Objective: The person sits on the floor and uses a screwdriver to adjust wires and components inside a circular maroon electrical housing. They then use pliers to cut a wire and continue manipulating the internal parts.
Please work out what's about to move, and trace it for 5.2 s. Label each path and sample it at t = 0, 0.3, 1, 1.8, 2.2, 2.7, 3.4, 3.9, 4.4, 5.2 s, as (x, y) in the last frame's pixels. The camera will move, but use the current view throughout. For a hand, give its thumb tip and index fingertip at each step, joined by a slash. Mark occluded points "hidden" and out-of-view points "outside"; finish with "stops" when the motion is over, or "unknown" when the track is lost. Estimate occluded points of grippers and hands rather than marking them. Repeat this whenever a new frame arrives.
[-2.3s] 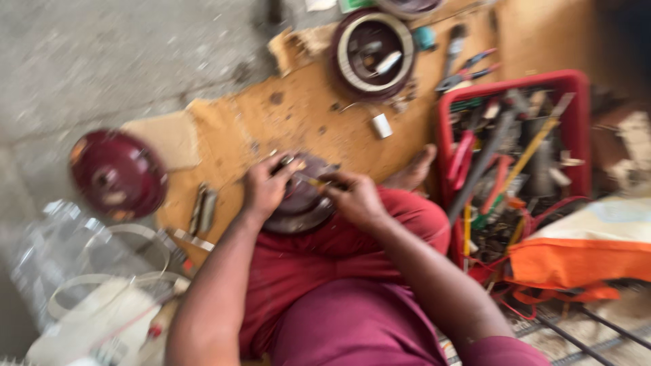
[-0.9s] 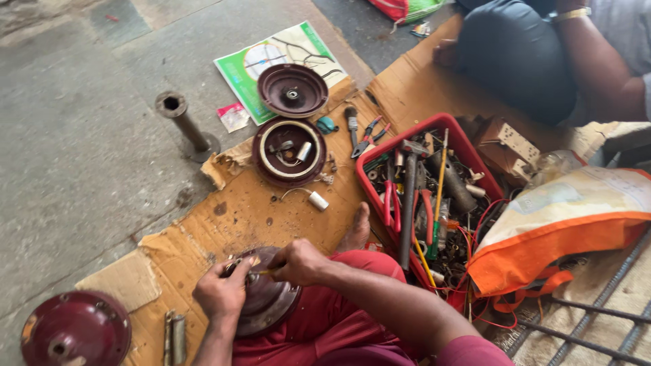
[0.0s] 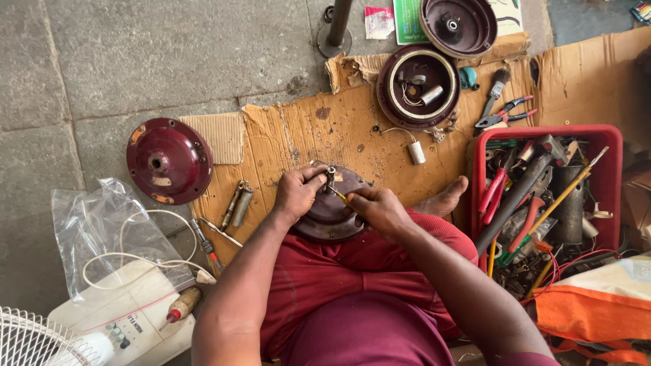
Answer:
yellow-handled screwdriver: (344, 198) (338, 199) (336, 203) (337, 206) (340, 238) (358, 177) (338, 160) (335, 182) (363, 193) (346, 199)
left hand: (328, 178)/(329, 167) (324, 181)/(326, 168) (323, 184)/(324, 177) (316, 186)/(315, 185) (292, 206)/(290, 206) (323, 193)/(320, 187) (322, 225)/(319, 224) (314, 182)/(311, 166) (330, 188)/(321, 162) (330, 172)/(331, 161)
right hand: (351, 199)/(346, 198) (344, 203)/(338, 196) (332, 209)/(328, 195) (344, 216)/(328, 200) (347, 249)/(327, 240) (346, 188)/(350, 185) (323, 175)/(332, 168) (324, 195)/(329, 193) (350, 210)/(352, 198) (343, 201)/(337, 195)

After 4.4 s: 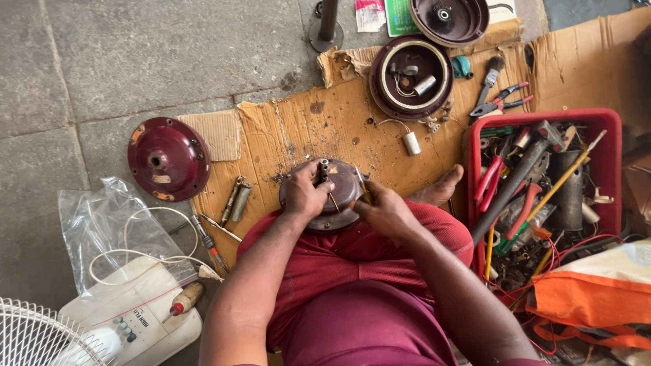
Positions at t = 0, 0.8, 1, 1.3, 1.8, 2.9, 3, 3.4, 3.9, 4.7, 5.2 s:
yellow-handled screwdriver: (363, 187) (347, 193) (343, 195) (337, 197) (342, 192) (344, 189) (343, 183) hidden hidden hidden (374, 154)
left hand: (333, 183)/(323, 158) (331, 167)/(332, 156) (333, 165)/(332, 157) (332, 165)/(328, 156) (332, 166)/(331, 157) (337, 164)/(327, 163) (336, 163)/(326, 164) (334, 163)/(327, 161) (335, 165)/(327, 163) (331, 166)/(324, 164) (330, 171)/(327, 165)
right hand: (350, 204)/(353, 192) (344, 196)/(339, 190) (342, 194)/(336, 189) (344, 189)/(336, 190) (336, 198)/(340, 187) (341, 189)/(341, 180) (341, 184)/(341, 176) (341, 177)/(338, 171) (343, 180)/(341, 172) (343, 184)/(345, 180) (376, 169)/(381, 157)

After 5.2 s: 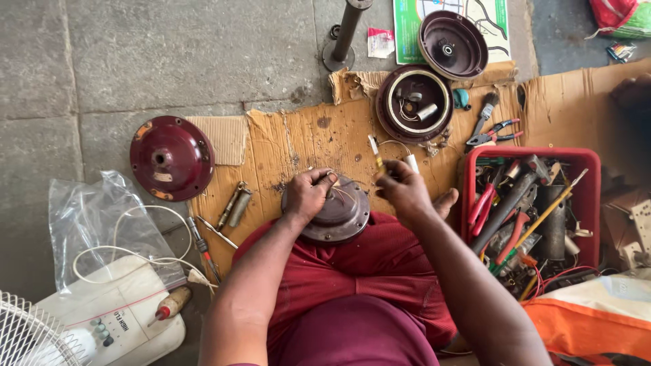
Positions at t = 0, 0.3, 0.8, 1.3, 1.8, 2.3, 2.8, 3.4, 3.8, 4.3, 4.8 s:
yellow-handled screwdriver: (379, 163) (347, 179) (344, 185) (359, 199) (458, 164) (449, 158) (440, 189) (416, 199) (415, 200) (414, 200) (407, 197)
white plastic connector clip: (430, 147) (430, 147) (430, 147) (430, 147) (430, 147) (429, 148) (418, 158) (385, 181) (386, 188) stops
left hand: (336, 175)/(333, 169) (337, 175)/(335, 171) (337, 175)/(334, 166) (336, 173)/(335, 165) (339, 168)/(336, 162) (339, 169)/(336, 163) (361, 172)/(355, 156) (375, 188)/(382, 179) (377, 193)/(384, 185) (376, 200)/(379, 195) (378, 197)/(382, 190)
right hand: (380, 177)/(385, 166) (337, 192)/(339, 177) (334, 191)/(333, 194) (339, 202)/(338, 214) (436, 157)/(437, 150) (431, 153)/(432, 154) (425, 172)/(417, 170) (397, 188)/(387, 187) (395, 195)/(387, 194) (392, 200)/(385, 199) (387, 195)/(380, 194)

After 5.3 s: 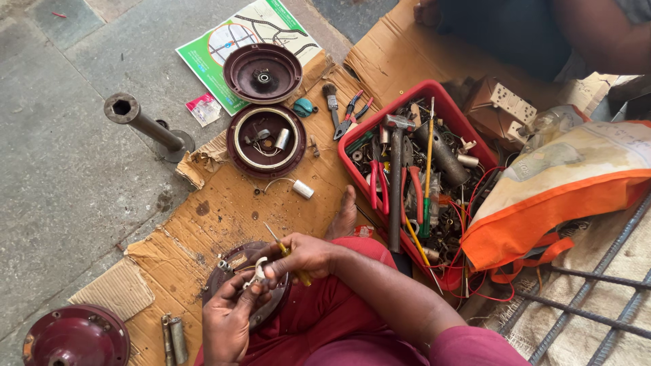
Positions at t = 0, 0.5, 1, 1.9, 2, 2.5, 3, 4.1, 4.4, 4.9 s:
yellow-handled screwdriver: (288, 255) (285, 258) (281, 259) (282, 263) (282, 264) (295, 249) (269, 269) (259, 258) (256, 255) (257, 238)
white plastic connector clip: (256, 274) (261, 279) (261, 278) (251, 282) (252, 281) (264, 242) (251, 293) (239, 282) (242, 275) (237, 267)
left hand: (256, 286)/(256, 272) (258, 286)/(255, 271) (258, 284)/(254, 271) (241, 296)/(238, 278) (243, 297)/(239, 278) (224, 276)/(219, 262) (227, 271)/(219, 268) (235, 296)/(222, 285) (244, 287)/(233, 277) (239, 276)/(220, 272)
right hand: (270, 273)/(255, 262) (268, 283)/(264, 278) (268, 279)/(262, 275) (262, 288)/(248, 270) (262, 287)/(250, 271) (270, 248)/(269, 235) (257, 299)/(249, 286) (245, 287)/(235, 273) (251, 280)/(239, 263) (244, 274)/(245, 244)

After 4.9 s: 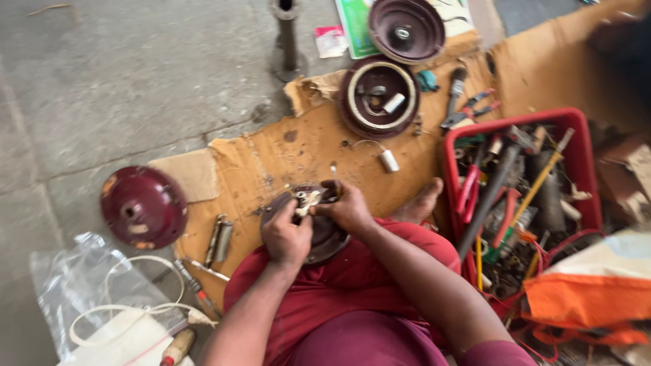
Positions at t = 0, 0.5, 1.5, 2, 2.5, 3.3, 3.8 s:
yellow-handled screwdriver: (335, 185) (341, 224) (328, 220) (328, 221) (334, 224) (327, 221) (325, 221)
right hand: (311, 211)/(320, 185) (337, 230)/(336, 217) (330, 223)/(331, 215) (330, 215)/(333, 219) (333, 213)/(332, 220) stops

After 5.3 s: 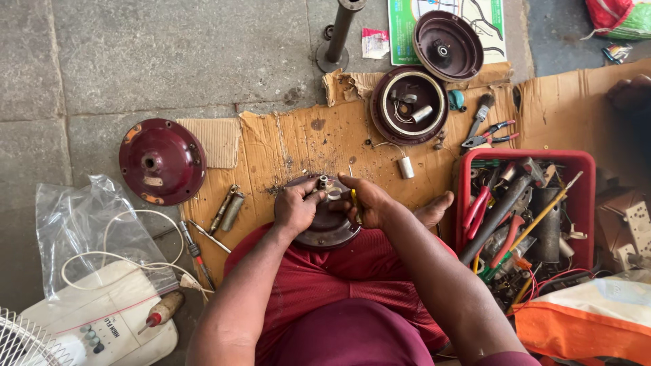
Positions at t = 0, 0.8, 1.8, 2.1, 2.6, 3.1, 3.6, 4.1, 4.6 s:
yellow-handled screwdriver: (355, 198) (356, 185) (339, 211) (340, 210) (344, 206) (339, 207) (334, 203) (343, 204) (416, 155)
right hand: (343, 177)/(336, 197) (347, 185)/(349, 184) (340, 219)/(338, 207) (340, 209)/(339, 202) (347, 203)/(343, 207) (339, 214)/(337, 200) (334, 206)/(334, 198) (343, 209)/(338, 210) (403, 160)/(413, 156)

